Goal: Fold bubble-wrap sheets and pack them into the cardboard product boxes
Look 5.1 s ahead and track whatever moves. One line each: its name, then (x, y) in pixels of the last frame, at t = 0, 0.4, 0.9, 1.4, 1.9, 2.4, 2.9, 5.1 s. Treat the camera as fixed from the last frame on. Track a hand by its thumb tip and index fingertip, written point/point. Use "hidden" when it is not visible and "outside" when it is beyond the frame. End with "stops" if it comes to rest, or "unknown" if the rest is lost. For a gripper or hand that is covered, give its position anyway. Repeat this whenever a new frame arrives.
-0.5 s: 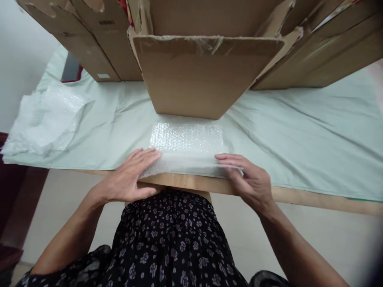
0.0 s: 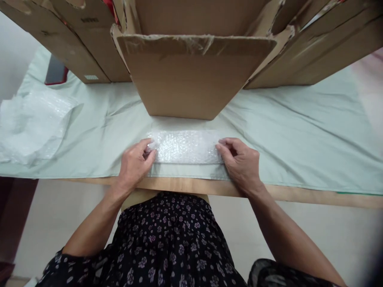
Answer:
bubble-wrap sheet: (186, 147) (182, 147) (184, 148) (188, 149) (185, 149) (189, 173) (182, 166) (195, 35)
left hand: (154, 150)/(153, 142) (153, 151)/(148, 149) (152, 152)/(139, 132) (152, 154)/(151, 137) (152, 152)/(150, 133) (153, 156)/(150, 135) (145, 152)/(148, 149) outside
right hand: (218, 145)/(217, 143) (209, 142)/(215, 140) (225, 145)/(232, 126) (221, 159)/(221, 141) (216, 157)/(212, 149) (193, 149)/(186, 141) (184, 167)/(180, 158) outside

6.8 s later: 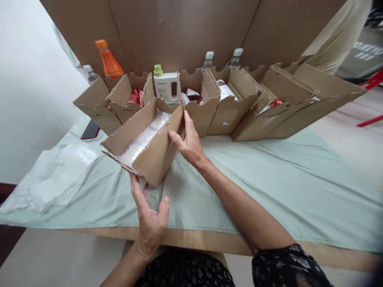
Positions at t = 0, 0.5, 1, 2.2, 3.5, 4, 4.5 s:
bubble-wrap sheet: (145, 138) (146, 133) (164, 91) (164, 91) (164, 91) hidden hidden
cardboard box with pale packs: (148, 146) (151, 135) (163, 98) stops
long bubble-wrap sheet: (67, 177) (67, 177) (67, 177) (67, 177) (67, 177) (67, 177) (89, 160)
cardboard box with red snack bags: (129, 97) (129, 97) (129, 97) (129, 97) (189, 137) hidden hidden
left hand: (165, 194)/(135, 173) (171, 191)/(152, 169) (175, 153)/(174, 137) (179, 156)/(180, 149) (161, 171)/(149, 150) (95, 171)/(86, 161) (90, 170)/(95, 163)
right hand: (169, 134)/(181, 109) (170, 144)/(173, 129) (190, 135)/(182, 140) (144, 121)/(142, 103) (208, 161)/(211, 154) unknown

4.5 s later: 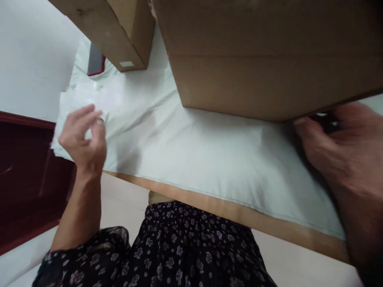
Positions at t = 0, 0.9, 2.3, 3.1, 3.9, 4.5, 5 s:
long bubble-wrap sheet: (95, 108) (190, 165) (219, 190) (210, 170) (212, 168) (211, 173) (215, 172)
left hand: (99, 122)/(102, 113) (243, 200)/(247, 191) (204, 192)/(208, 193) (166, 203)/(167, 191) (189, 170)/(186, 139) (225, 168)/(223, 132) (171, 159)/(167, 134)

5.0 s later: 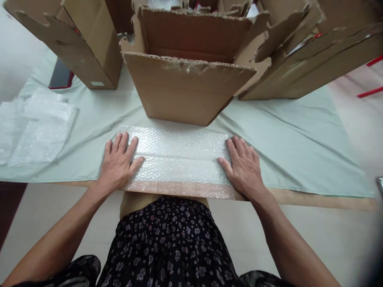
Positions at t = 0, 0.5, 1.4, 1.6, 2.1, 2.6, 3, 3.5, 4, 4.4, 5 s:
long bubble-wrap sheet: (177, 162) (169, 162) (179, 152) (175, 151) (172, 151) (159, 168) (156, 168) (142, 149) stops
left hand: (142, 157)/(137, 137) (146, 187)/(146, 159) (127, 152)/(124, 148) (128, 147)/(122, 135) (124, 151)/(117, 153) (117, 129)/(117, 112) (147, 155)/(152, 143) (139, 184)/(128, 160) (143, 178)/(147, 172) (143, 184)/(146, 182) (137, 168)/(137, 159)
right hand: (218, 157)/(225, 139) (223, 199)/(228, 180) (237, 150)/(234, 152) (229, 145)/(229, 145) (217, 148)/(221, 147) (195, 198)/(193, 171) (177, 218)/(167, 203) (159, 159)/(161, 141) (166, 179)/(155, 172) (160, 179)/(154, 175) (160, 166)/(158, 153)

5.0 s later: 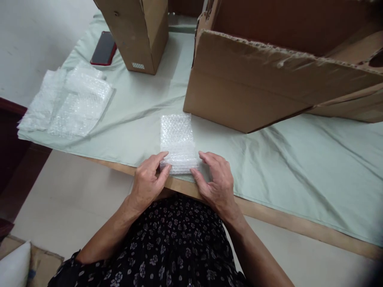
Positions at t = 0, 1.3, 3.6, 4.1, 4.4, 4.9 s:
long bubble-wrap sheet: (178, 147) (177, 163) (290, 79) (296, 77) (295, 108) (338, 99)
cardboard box with red snack bags: (263, 70) (263, 70) (263, 70) (258, 83) (255, 108) (281, 99)
left hand: (168, 164)/(170, 154) (173, 167)/(162, 145) (212, 112)/(214, 76) (217, 96)/(203, 72) (201, 134)/(194, 115) (209, 139)/(196, 114)
right hand: (193, 168)/(194, 154) (190, 174)/(185, 167) (277, 65)/(327, 78) (281, 117)/(287, 105) (282, 138)/(271, 138) (298, 140)/(288, 133)

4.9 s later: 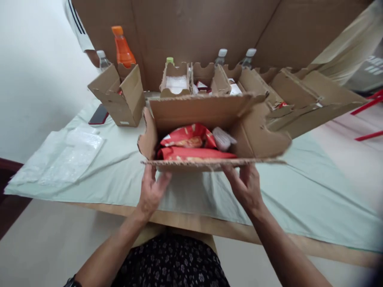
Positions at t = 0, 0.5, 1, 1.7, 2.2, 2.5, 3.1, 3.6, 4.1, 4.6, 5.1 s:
long bubble-wrap sheet: (223, 139) (177, 144) (149, 122) (143, 112) (141, 108) (140, 107) (141, 106) (140, 106) (146, 100) (152, 85) (152, 83)
cardboard box with red snack bags: (203, 140) (153, 148) (136, 139) (134, 126) (132, 122) (132, 122) (132, 121) (131, 120) (136, 113) (146, 95) (147, 94)
left hand: (166, 168)/(160, 153) (132, 164)/(125, 155) (151, 194)/(128, 175) (156, 179)/(137, 159) (157, 174)/(142, 154) (156, 173)/(141, 154) (151, 172)/(137, 155) (151, 173)/(137, 156) (157, 162)/(145, 143) (163, 137)/(157, 123) (165, 132)/(159, 123)
right hand: (218, 162)/(219, 157) (179, 173)/(182, 155) (163, 131)/(165, 111) (162, 133)/(160, 127) (161, 143)/(154, 123) (160, 143)/(152, 125) (159, 110)/(149, 100) (153, 107)/(146, 103) (168, 138)/(163, 126) (168, 138)/(162, 134) (167, 137)/(163, 139)

